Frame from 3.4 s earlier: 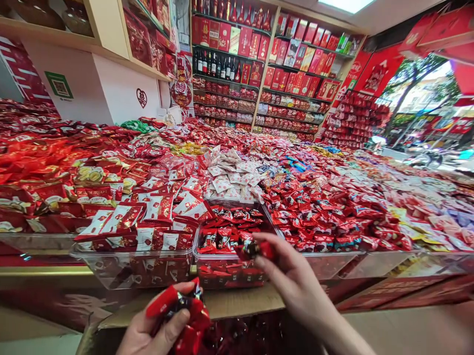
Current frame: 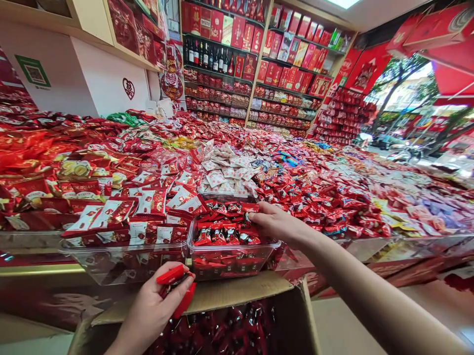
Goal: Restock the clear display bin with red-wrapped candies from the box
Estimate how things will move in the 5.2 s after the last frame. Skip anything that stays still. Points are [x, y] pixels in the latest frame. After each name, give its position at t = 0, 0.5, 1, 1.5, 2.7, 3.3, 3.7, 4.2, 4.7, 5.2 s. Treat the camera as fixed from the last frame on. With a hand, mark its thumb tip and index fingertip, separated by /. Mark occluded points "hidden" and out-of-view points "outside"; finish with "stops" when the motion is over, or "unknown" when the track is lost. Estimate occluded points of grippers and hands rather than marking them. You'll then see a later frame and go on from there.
bunch of red-wrapped candies: [178, 286] [174, 287] [175, 289] [175, 290] [196, 302] [193, 308] [190, 311] [192, 307] [189, 313] [188, 309]
red and black wrapped candy: [250, 216] [238, 224] hidden hidden hidden hidden hidden hidden hidden hidden
red and black wrapped candy: hidden hidden hidden hidden [212, 279] [213, 279] [212, 279] [217, 273] [217, 223] [205, 220]
left hand: [190, 278]/[189, 273] [187, 279]/[186, 274] [188, 280]/[187, 275] [187, 282]/[187, 274] [205, 291]/[204, 304] [202, 289]/[203, 301] [201, 290]/[201, 303] [202, 287]/[203, 296] stops
right hand: [253, 215]/[253, 218] [236, 224]/[239, 225] [253, 221]/[247, 218] [251, 226]/[249, 232] [214, 277]/[213, 278] [214, 289]/[216, 279] [213, 296]/[213, 276] [222, 283]/[222, 262] [216, 228]/[219, 214] [205, 234]/[206, 221]

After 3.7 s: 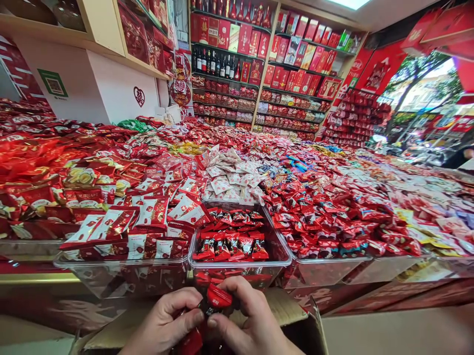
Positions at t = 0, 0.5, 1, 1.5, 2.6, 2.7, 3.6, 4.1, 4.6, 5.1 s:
bunch of red-wrapped candies: [190, 338] [192, 334] [189, 341] [187, 335] [190, 328] [191, 329] hidden hidden hidden hidden
red and black wrapped candy: [215, 302] [220, 294] [222, 235] [209, 230] hidden hidden hidden hidden hidden hidden
red and black wrapped candy: hidden hidden hidden hidden hidden hidden [198, 303] [201, 301] [203, 295] [207, 296]
left hand: [203, 313]/[202, 329] [204, 310]/[204, 320] [204, 311]/[205, 315] [202, 312]/[204, 317] [196, 294]/[208, 297] [197, 299]/[209, 297] [194, 296]/[205, 294] [196, 296]/[211, 295] [195, 299]/[210, 290] [193, 309]/[207, 313]
right hand: [215, 324]/[216, 299] [226, 309]/[226, 284] [220, 241]/[224, 225] [209, 246]/[210, 232] [186, 346]/[190, 306] [193, 338]/[189, 315] [208, 309]/[209, 316] [213, 294]/[213, 304] [216, 294]/[216, 300] [226, 293]/[222, 279]

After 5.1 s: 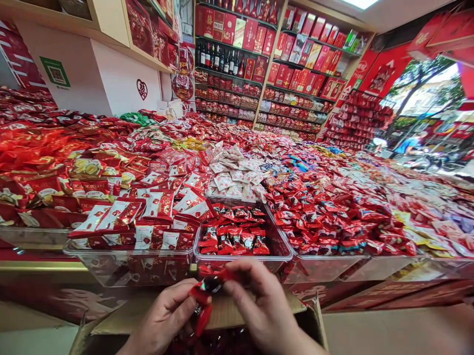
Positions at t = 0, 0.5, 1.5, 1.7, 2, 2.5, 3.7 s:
red and black wrapped candy: [212, 285] [225, 220] hidden hidden hidden hidden hidden
red and black wrapped candy: [201, 318] [200, 318] [196, 305] [208, 299] [217, 291] [218, 301] [240, 272]
left hand: [198, 297]/[210, 302] [202, 302]/[208, 305] [195, 308]/[205, 298] unknown
right hand: [231, 282]/[227, 270] [227, 224]/[224, 220] [225, 276]/[219, 272] [219, 311]/[216, 293] [232, 291]/[235, 299] [231, 311]/[228, 304] [248, 274]/[248, 268]

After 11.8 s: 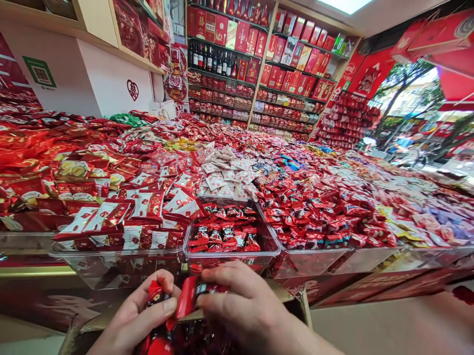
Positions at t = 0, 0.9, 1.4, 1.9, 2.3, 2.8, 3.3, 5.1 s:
handful of red-wrapped candies: [158, 320] [164, 309] [164, 305] [164, 300] [166, 306] [165, 306] [179, 327] hidden
red and black wrapped candy: [195, 294] [238, 239] [229, 236] hidden hidden hidden hidden hidden
left hand: [179, 295]/[171, 287] [183, 294]/[177, 297] [184, 294]/[179, 295] [182, 293]/[179, 296] [184, 292]/[180, 294] [186, 297]/[182, 287] [196, 318]/[195, 279] unknown
right hand: [219, 308]/[202, 295] [247, 248]/[243, 242] [232, 241]/[230, 239] [232, 220]/[230, 220] [228, 247]/[227, 236] [210, 308]/[200, 302] unknown

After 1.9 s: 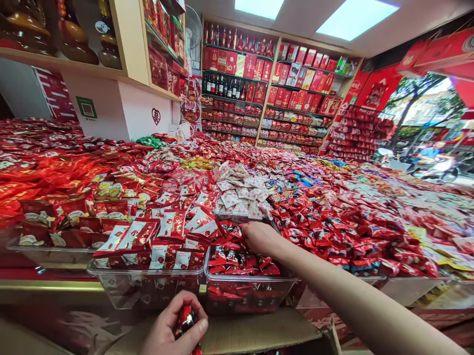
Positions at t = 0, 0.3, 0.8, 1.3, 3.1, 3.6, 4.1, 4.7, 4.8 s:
handful of red-wrapped candies: [187, 323] [190, 330] [191, 330] outside hidden [184, 347] [182, 348] [181, 350] [182, 354]
red and black wrapped candy: hidden hidden hidden hidden [228, 340] [261, 253] [250, 247] hidden hidden
left hand: [205, 317]/[201, 320] [207, 316]/[203, 318] [211, 321]/[206, 310] [224, 347]/[220, 302] unknown
right hand: [249, 238]/[247, 238] [247, 268]/[245, 255] [237, 337]/[226, 328] unknown

